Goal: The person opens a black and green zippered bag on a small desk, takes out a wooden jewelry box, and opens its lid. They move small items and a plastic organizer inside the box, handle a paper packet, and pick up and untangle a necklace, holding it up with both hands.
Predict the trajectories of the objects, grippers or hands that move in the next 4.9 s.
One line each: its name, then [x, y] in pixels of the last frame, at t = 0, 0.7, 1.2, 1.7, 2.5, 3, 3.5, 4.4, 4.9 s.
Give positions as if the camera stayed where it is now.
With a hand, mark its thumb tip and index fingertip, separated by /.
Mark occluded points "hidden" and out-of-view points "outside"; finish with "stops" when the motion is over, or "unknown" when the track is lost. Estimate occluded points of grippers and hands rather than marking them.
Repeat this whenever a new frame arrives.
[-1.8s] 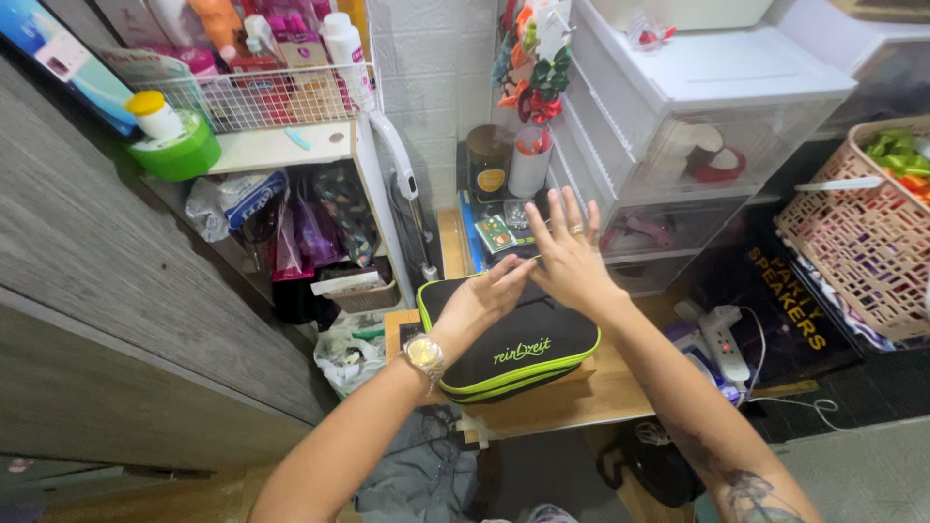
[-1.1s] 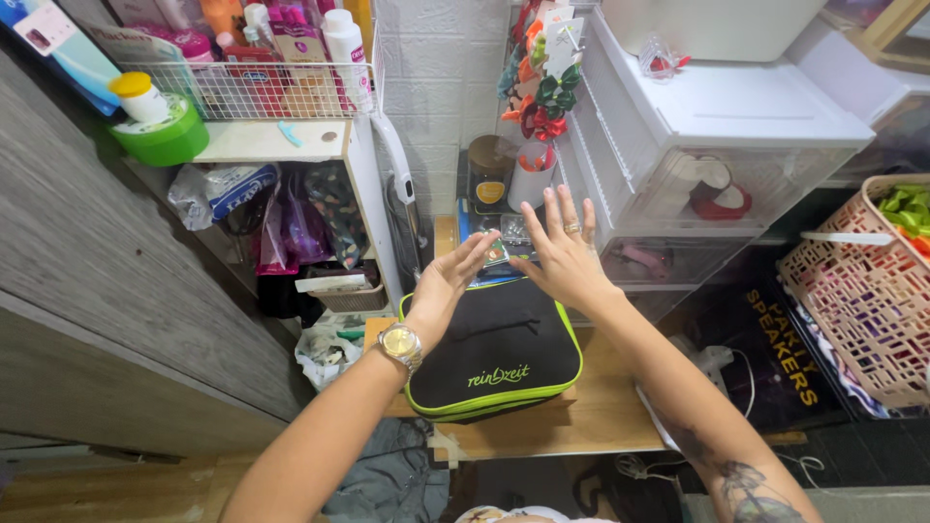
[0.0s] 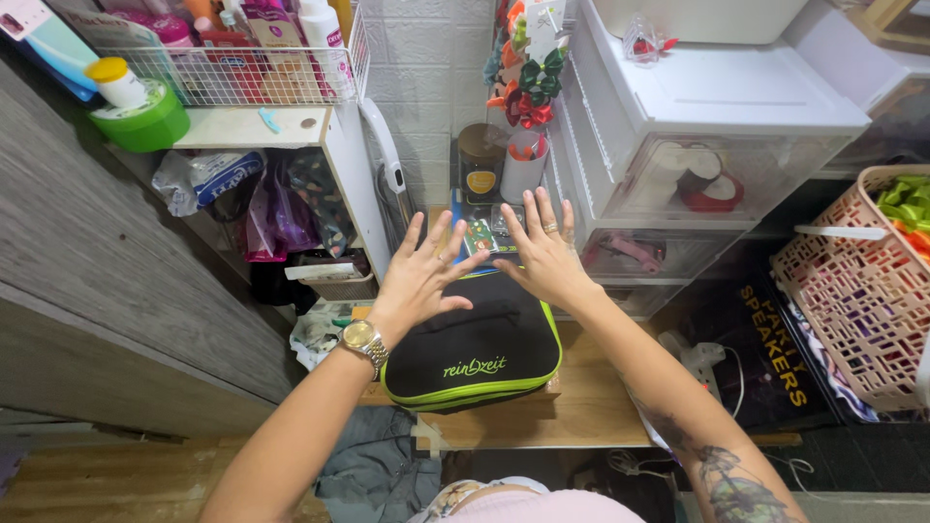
left hand: [471, 308]/[490, 249] [451, 324]/[459, 268] [384, 297]/[398, 303] [385, 291]/[403, 296] [377, 330]/[379, 332] [394, 410]/[395, 409] [507, 404]/[505, 408] [489, 396]/[519, 363] [500, 390]/[517, 366]
right hand: [497, 264]/[508, 207] [496, 303]/[497, 254] [475, 329]/[475, 297] [509, 313]/[533, 287] [473, 313]/[480, 288] [469, 302]/[484, 277] [470, 326]/[474, 296] [503, 405]/[510, 402] [528, 401]/[529, 403]

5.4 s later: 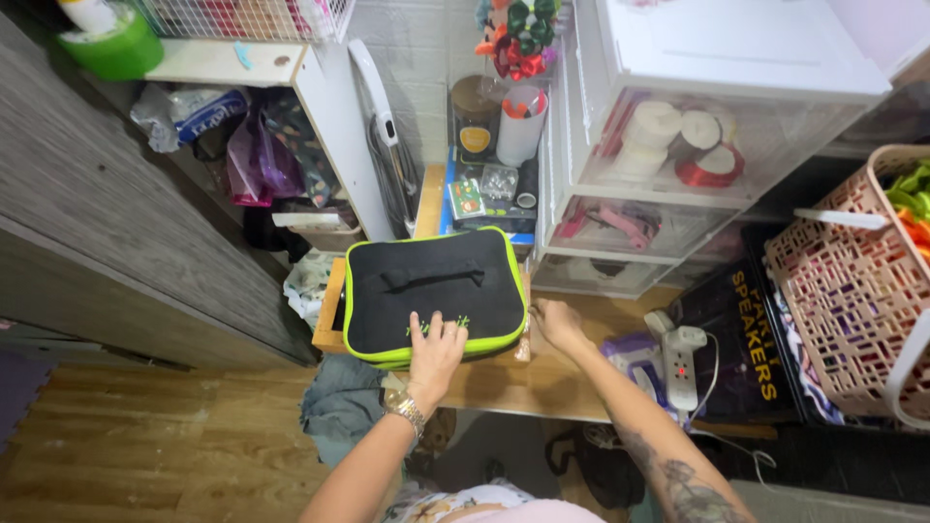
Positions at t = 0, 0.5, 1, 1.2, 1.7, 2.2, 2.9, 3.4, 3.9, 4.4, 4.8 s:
black and green zippered bag: [434, 296] [427, 296] [428, 296] [430, 294] [434, 277] [429, 269] [429, 266] [433, 274] [431, 272] [438, 274] [446, 278]
white paper packet: hidden hidden hidden hidden [456, 318] [451, 320] [555, 309] [535, 338] [531, 308] stops
small flat black case: hidden hidden hidden hidden hidden hidden [488, 319] [488, 319] [486, 318] [490, 310] [562, 328]
left hand: [451, 346]/[457, 334] [441, 343]/[446, 331] [430, 347]/[440, 339] [427, 325]/[432, 319] [426, 202]/[417, 192] [436, 202]/[429, 191] [427, 201]/[419, 193] [428, 211]/[417, 201] stops
right hand: [531, 309]/[534, 309] [514, 262]/[511, 260] [521, 322]/[527, 303] [527, 335]/[532, 310] [515, 332]/[520, 325] [468, 338]/[501, 325] [584, 331]/[597, 332] [553, 321]/[590, 309] [489, 345]/[493, 300] [485, 341]/[501, 287] [547, 350]/[581, 308]

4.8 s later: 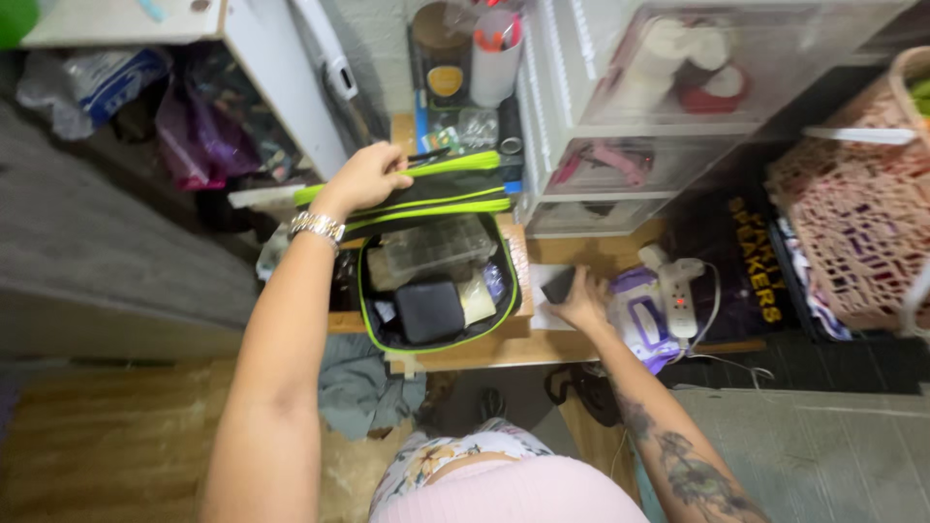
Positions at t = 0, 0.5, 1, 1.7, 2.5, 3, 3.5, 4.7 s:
thick black rounded case: [430, 309] [430, 309] [428, 309] [576, 258] [554, 268] stops
clear plastic compartment organizer: [437, 248] [437, 248] [437, 248] [437, 248] [435, 252] [438, 254] [609, 258] [576, 256]
left hand: [409, 183]/[395, 172] [415, 188]/[402, 176] [414, 189]/[400, 179] [417, 184]/[404, 174] [418, 185]/[407, 176] [419, 187]/[407, 178] [421, 187]/[408, 178] [419, 205]/[405, 198]
right hand: [545, 309]/[578, 261] [538, 296]/[568, 265] [433, 303]/[457, 272] [595, 252]/[601, 249] [479, 272]/[469, 236] [486, 260]/[460, 232] [638, 289]/[632, 248] [608, 288]/[596, 254]

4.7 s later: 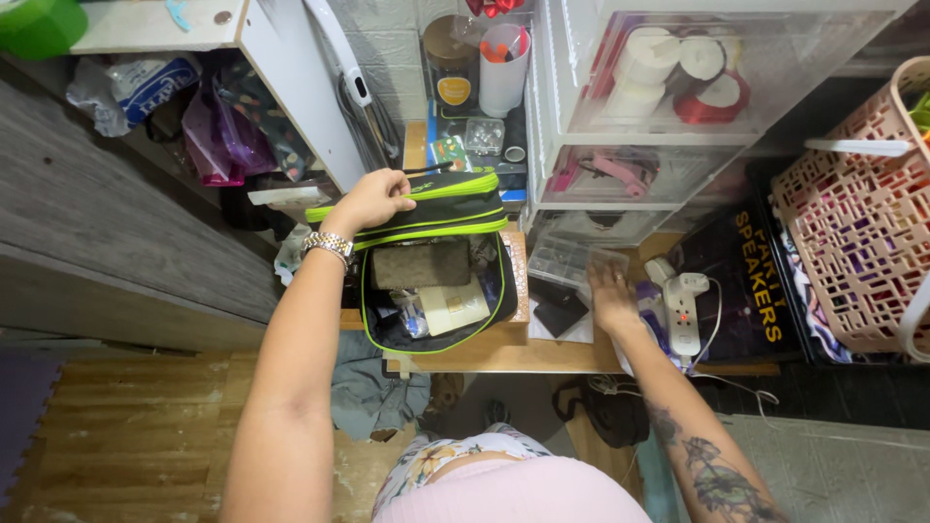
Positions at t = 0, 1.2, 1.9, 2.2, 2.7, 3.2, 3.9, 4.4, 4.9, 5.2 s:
black and green zippered bag: [433, 256] [426, 257] [425, 267] [425, 269] [425, 266] [420, 272] [447, 281] [456, 284] [470, 298] [504, 298]
left hand: [413, 206]/[400, 199] [426, 265]/[414, 257] [423, 318]/[422, 298] [436, 304]/[439, 298] [450, 310]/[442, 291] [330, 252]/[350, 257] [348, 259]/[368, 267] [353, 259]/[367, 260] [377, 284]/[383, 268] [422, 280]/[429, 265]
right hand: [604, 298]/[593, 263] [545, 272]/[540, 248] [496, 219]/[499, 218] [498, 226]/[500, 223] [503, 236]/[500, 227] [488, 263]/[504, 260] [484, 281]/[484, 280] [503, 294]/[511, 302] [529, 331]/[535, 332] [577, 344]/[583, 343]

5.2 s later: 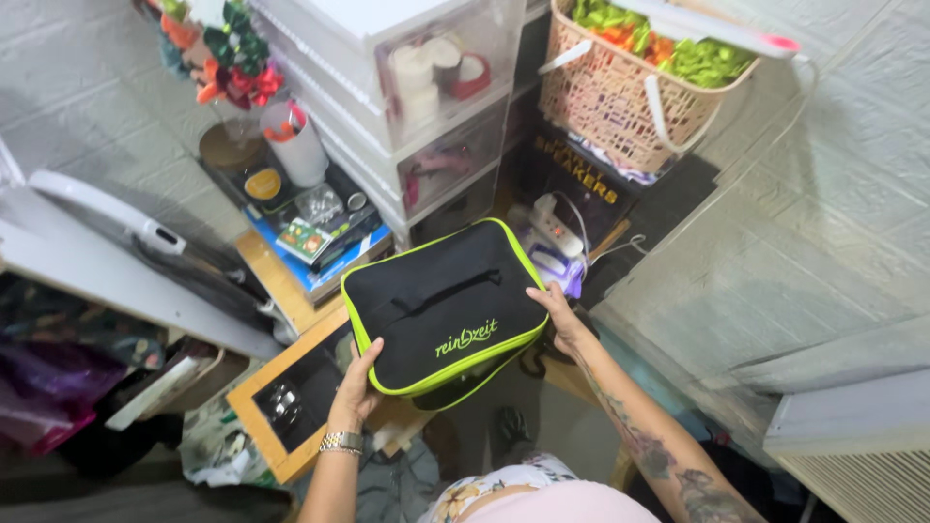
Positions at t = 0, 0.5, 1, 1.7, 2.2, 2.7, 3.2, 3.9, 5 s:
black and green zippered bag: [445, 311] [413, 323] [619, 112] outside outside outside [622, 13] stops
wooden jewelry box with glass lid: [291, 402] [291, 402] [291, 402] [291, 402] [291, 402] [291, 402] [291, 402] [351, 365] [329, 347]
left hand: [379, 342]/[373, 328] [347, 372]/[339, 352] [459, 130]/[475, 108] outside outside outside [495, 161]/[500, 148] [286, 443]/[262, 459] [196, 345]/[187, 353]
right hand: [530, 292]/[533, 289] [500, 290]/[501, 286] [786, 138]/[771, 111] [847, 29]/outside [717, 84]/[764, 58] [698, 97]/[785, 64] [525, 248]/[547, 187] [439, 318]/[446, 299] [398, 225]/[393, 207]

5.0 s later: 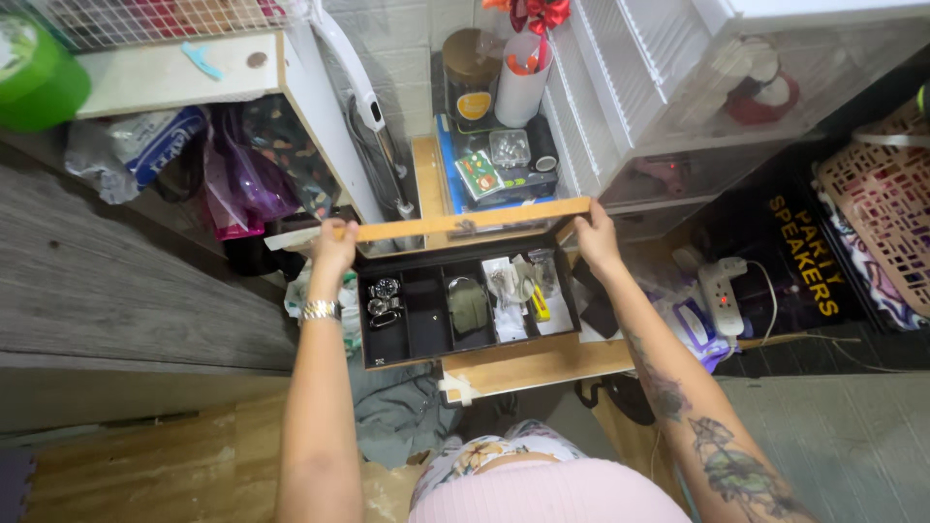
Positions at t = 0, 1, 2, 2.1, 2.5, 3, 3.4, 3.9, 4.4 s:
olive green pouch: [466, 305] [472, 309] [518, 296] [526, 301] [540, 317] [542, 325] [557, 326] [550, 300] [491, 259]
small purple and red patterned pouch: hidden hidden [471, 312] [473, 313] [503, 304] [505, 307] [513, 299] [544, 282] [498, 281]
left hand: [355, 226]/[343, 227] [469, 320]/[474, 283] [465, 277]/[465, 267] [461, 295]/[469, 283] [466, 324]/[472, 308] [501, 311]/[500, 294] [508, 303]/[510, 293] [536, 289]/[540, 280] [481, 287]/[463, 260]
right hand: [578, 220]/[582, 199] [539, 337]/[540, 313] [522, 306]/[518, 297] [532, 310]/[526, 300] [546, 326]/[542, 319] [546, 330]/[540, 325] [565, 332]/[558, 326] [555, 300]/[543, 292] [507, 285]/[497, 272]

